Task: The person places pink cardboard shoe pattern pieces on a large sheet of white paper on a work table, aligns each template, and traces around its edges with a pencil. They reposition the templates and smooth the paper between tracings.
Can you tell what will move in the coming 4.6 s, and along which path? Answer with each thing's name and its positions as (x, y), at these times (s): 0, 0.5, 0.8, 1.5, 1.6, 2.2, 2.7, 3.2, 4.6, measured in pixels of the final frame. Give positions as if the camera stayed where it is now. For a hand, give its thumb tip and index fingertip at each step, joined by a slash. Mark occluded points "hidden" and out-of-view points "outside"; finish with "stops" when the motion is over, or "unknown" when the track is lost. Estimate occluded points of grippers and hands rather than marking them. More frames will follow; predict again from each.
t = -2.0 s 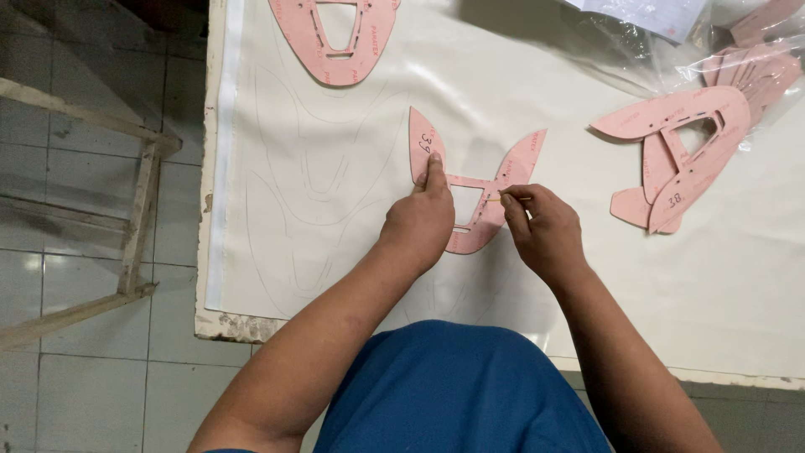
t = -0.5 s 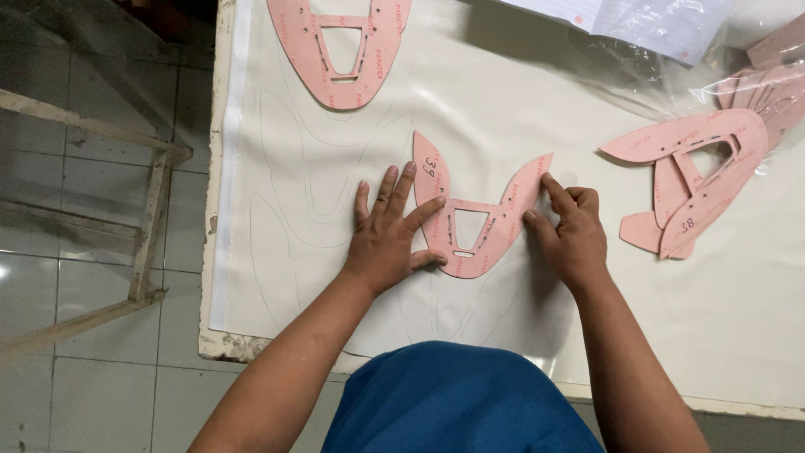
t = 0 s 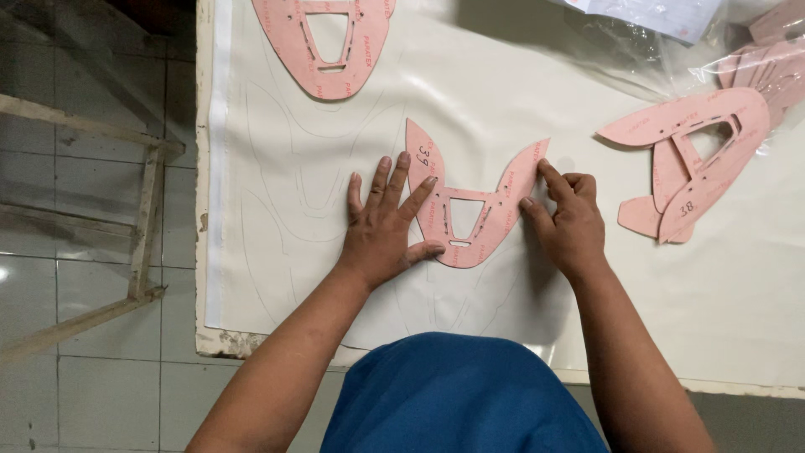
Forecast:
thin yellow pencil: hidden hidden hidden (518, 226) (511, 229) (494, 246) (465, 243) (455, 242) (531, 211)
right hand: (525, 204)/(541, 164) (525, 204)/(542, 163) (528, 205)/(545, 165) (501, 227)/(497, 221) (496, 232)/(494, 225) (483, 249)/(483, 243) (461, 245)/(462, 236) (453, 251)/(451, 243) (523, 210)/(516, 206)

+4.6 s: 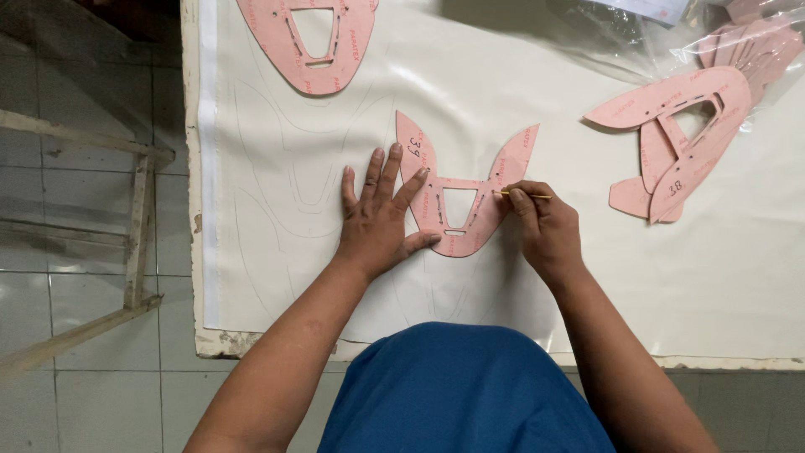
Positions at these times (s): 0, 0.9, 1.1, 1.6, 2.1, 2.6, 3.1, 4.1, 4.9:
pink shoe template marked 39: (462, 184) (460, 184) (460, 186) (461, 186) (461, 184) (464, 206) (459, 226) (470, 94) (471, 84)
thin yellow pencil: (525, 194) (491, 172) (459, 172) (460, 185) (521, 182) (539, 191) (541, 156) (546, 83) (546, 83)
left hand: (438, 244)/(423, 173) (439, 244)/(424, 174) (438, 245)/(424, 174) (438, 243)/(424, 174) (438, 242)/(423, 172) (440, 257)/(422, 191) (451, 262)/(442, 204) (422, 119)/(409, 68) (421, 110)/(415, 65)
right hand: (517, 192)/(510, 190) (482, 175)/(481, 169) (450, 173)/(445, 168) (450, 186)/(446, 183) (527, 180)/(517, 161) (526, 197)/(543, 182) (500, 230)/(484, 204) (526, 105)/(548, 66) (528, 100)/(545, 67)

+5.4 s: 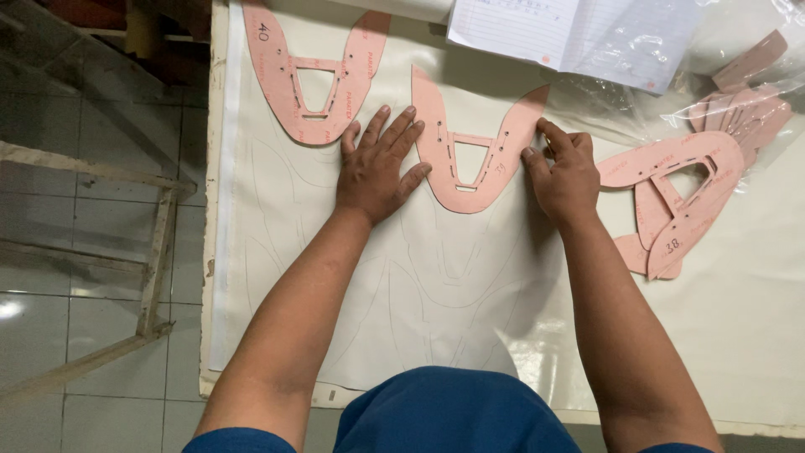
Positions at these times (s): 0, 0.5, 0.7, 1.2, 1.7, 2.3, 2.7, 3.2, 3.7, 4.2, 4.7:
thin yellow pencil: (545, 142) (544, 141) (543, 141) (611, 82) (565, 118) (548, 130) (548, 129) (547, 130) (547, 130) (546, 131) (426, 114)
open lined notebook: (570, 26) (570, 26) (570, 26) (582, 18) (588, 9) stops
left hand: (427, 166)/(419, 124) (427, 167)/(418, 124) (427, 167)/(418, 124) (427, 168)/(416, 125) (428, 169)/(418, 128) (429, 168)/(419, 125) (429, 168)/(417, 127) (429, 169)/(417, 126) (434, 171)/(419, 124) (468, 154)/(435, 120) (467, 169)/(466, 131)
right hand: (526, 154)/(541, 125) (526, 153)/(541, 123) (525, 153)/(540, 121) (586, 78)/(599, 68) (539, 122)/(565, 96) (524, 156)/(543, 121) (524, 156)/(542, 121) (524, 156)/(541, 121) (524, 156)/(542, 121) (525, 147)/(542, 120) (421, 125)/(421, 128)

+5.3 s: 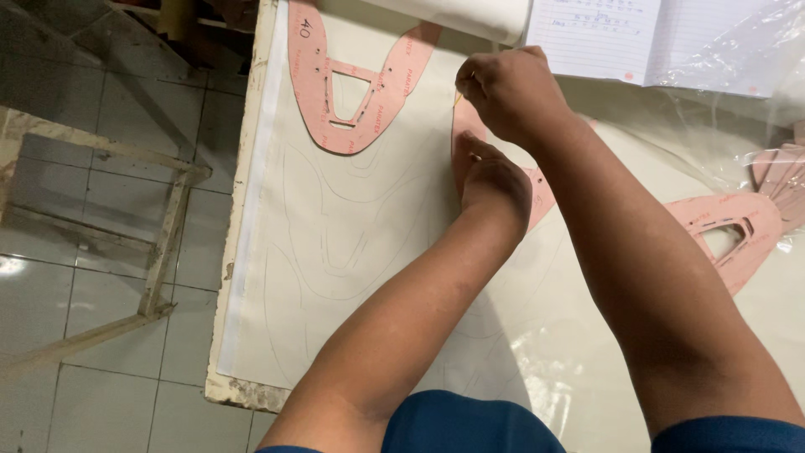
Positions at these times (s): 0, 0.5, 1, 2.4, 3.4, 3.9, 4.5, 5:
thin yellow pencil: (459, 96) (475, 93) (502, 158) (554, 172) (616, 112) (620, 116) (545, 230) (482, 234)
left hand: (481, 200)/(486, 163) (491, 165)/(457, 115) (473, 188)/(464, 164) (482, 201)/(504, 169) (482, 197)/(513, 162) (483, 198)/(515, 161) (485, 193)/(513, 163) (483, 188)/(511, 164)
right hand: (466, 81)/(466, 87) (481, 84)/(482, 86) (514, 155)/(511, 153) (546, 175)/(545, 170) (600, 112)/(601, 114) (609, 114)/(611, 115) (542, 233)/(542, 225) (478, 243)/(474, 231)

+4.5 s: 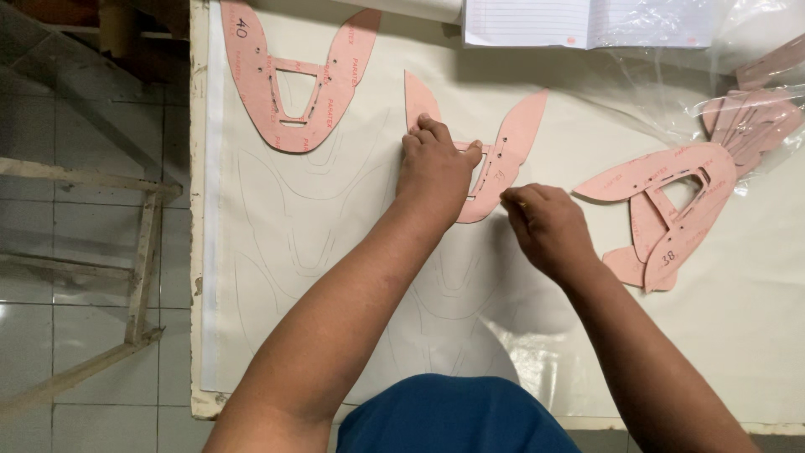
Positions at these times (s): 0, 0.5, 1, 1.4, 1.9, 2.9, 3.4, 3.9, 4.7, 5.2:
thin yellow pencil: (511, 201) (450, 213) (524, 143) (435, 174) (421, 118) (516, 157) (507, 173) (498, 193) (472, 175) (469, 157)
left hand: (449, 173)/(472, 139) (446, 168)/(471, 141) (459, 188)/(470, 132) (470, 190)/(485, 143) (465, 192)/(477, 146) (435, 180)/(442, 159) (432, 185)/(436, 155) (432, 183)/(435, 163) (438, 191)/(433, 165) (443, 178)/(434, 168)
right hand: (508, 205)/(507, 197) (447, 222)/(441, 212) (510, 145)/(504, 133) (440, 187)/(435, 189) (416, 119)/(414, 128) (506, 161)/(507, 155) (497, 177)/(498, 171) (487, 197)/(490, 188) (467, 180)/(461, 170) (462, 160)/(458, 152)

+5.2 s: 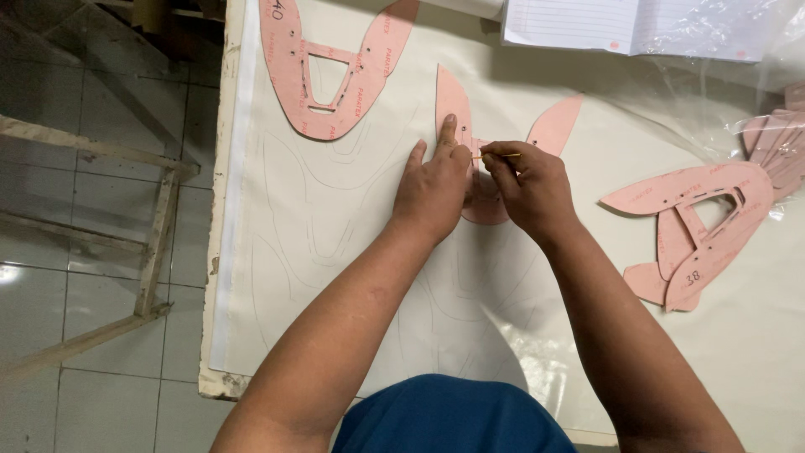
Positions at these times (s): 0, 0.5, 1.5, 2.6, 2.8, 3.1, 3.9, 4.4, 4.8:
thin yellow pencil: (498, 156) (493, 130) (490, 144) (569, 137) (563, 151) (550, 161) hidden hidden hidden
large white sheet: (525, 250) (525, 250) (525, 250) (525, 250) (525, 250) (525, 250) (547, 250) (552, 252) (558, 252)
left hand: (468, 176)/(459, 165) (463, 180)/(459, 162) (457, 179)/(457, 161) (454, 185)/(485, 142) (455, 183)/(485, 141) (452, 183)/(484, 143) (371, 291)/(353, 256) (355, 295)/(333, 256) (352, 297)/(329, 259)
right hand: (491, 159)/(487, 150) (486, 133)/(484, 128) (479, 144)/(481, 139) (557, 137)/(551, 139) (554, 149)/(548, 152) (539, 158)/(538, 157) (653, 364)/(679, 349) (664, 360)/(692, 344) (657, 360)/(688, 342)

